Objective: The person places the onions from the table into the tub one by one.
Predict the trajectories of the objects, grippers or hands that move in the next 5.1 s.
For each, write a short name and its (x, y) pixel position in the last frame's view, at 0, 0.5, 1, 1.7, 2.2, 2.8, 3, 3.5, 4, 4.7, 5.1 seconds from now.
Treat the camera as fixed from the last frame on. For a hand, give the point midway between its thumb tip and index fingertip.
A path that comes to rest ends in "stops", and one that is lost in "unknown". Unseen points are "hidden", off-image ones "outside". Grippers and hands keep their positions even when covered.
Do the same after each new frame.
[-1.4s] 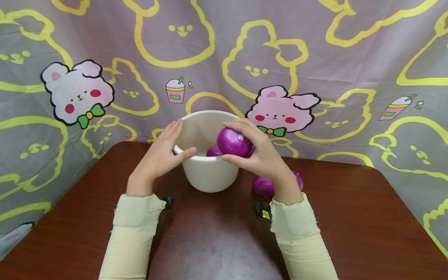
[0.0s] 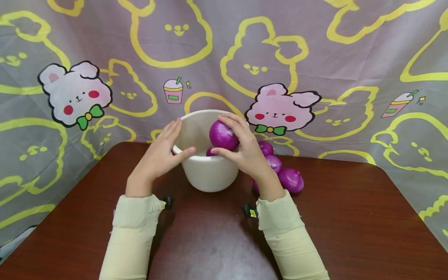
purple onion: (224, 135) (202, 151) stops
right hand: (214, 135) (218, 133) (215, 137) (235, 137) (257, 141) unknown

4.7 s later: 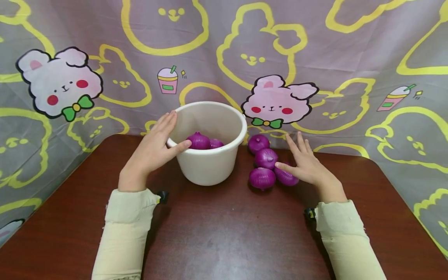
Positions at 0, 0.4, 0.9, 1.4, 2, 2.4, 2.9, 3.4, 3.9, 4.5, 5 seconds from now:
purple onion: (286, 175) (286, 175) (286, 175) (284, 172) (285, 173) (285, 172) (286, 171) (287, 170) (289, 169) (292, 165) (295, 162)
right hand: (282, 149) (279, 155) (278, 161) (277, 170) (278, 176) (278, 176) (279, 175) (281, 173) (282, 171) (285, 168) (287, 165)

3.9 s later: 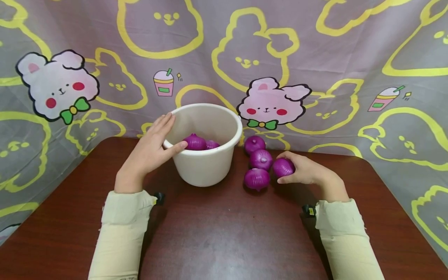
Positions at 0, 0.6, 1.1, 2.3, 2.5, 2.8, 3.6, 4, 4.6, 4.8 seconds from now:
purple onion: (283, 168) (286, 165) (288, 162) (293, 158) (294, 159) (294, 158) (292, 160) (287, 161) (278, 166) (275, 166)
right hand: (277, 171) (280, 168) (281, 165) (285, 161) (285, 161) (285, 160) (284, 162) (277, 165) (269, 170) (266, 170)

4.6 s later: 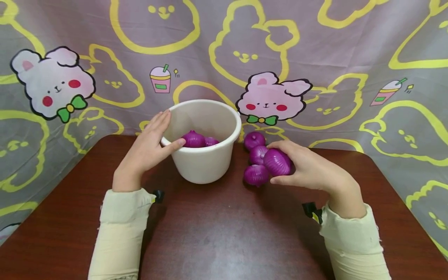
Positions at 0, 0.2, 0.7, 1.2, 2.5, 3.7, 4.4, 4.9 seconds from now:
purple onion: (278, 163) (274, 163) (264, 162) (254, 153) (229, 133) (216, 125) (215, 139) (215, 139)
right hand: (269, 167) (265, 167) (255, 165) (245, 158) (222, 137) (208, 126) (210, 126) (220, 126)

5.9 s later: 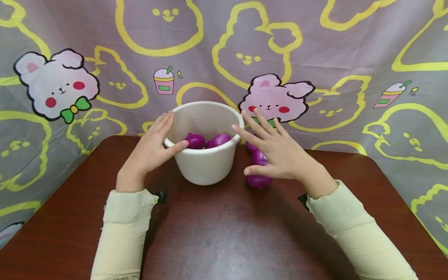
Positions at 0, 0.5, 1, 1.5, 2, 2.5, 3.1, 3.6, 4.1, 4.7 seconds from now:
purple onion: (258, 179) (258, 179) (258, 179) (258, 179) (258, 179) (258, 179) (255, 182) (253, 184) (250, 182) (245, 178)
right hand: (238, 150) (244, 161) (248, 167) (246, 174) (245, 177) (246, 181) (248, 189) (247, 190) (244, 186) (238, 183)

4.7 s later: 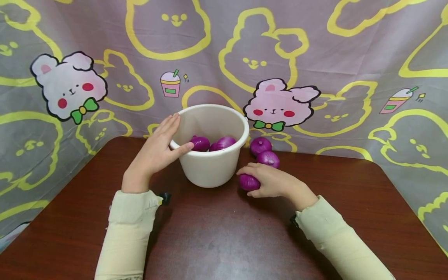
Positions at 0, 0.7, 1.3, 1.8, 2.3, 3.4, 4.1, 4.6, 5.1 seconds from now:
purple onion: (250, 181) (250, 175) (254, 168) (264, 161) (267, 160) (272, 160) (264, 155) (246, 145) (237, 139)
right hand: (242, 186) (241, 178) (245, 171) (255, 163) (256, 162) (259, 161) (249, 156) (232, 147) (223, 140)

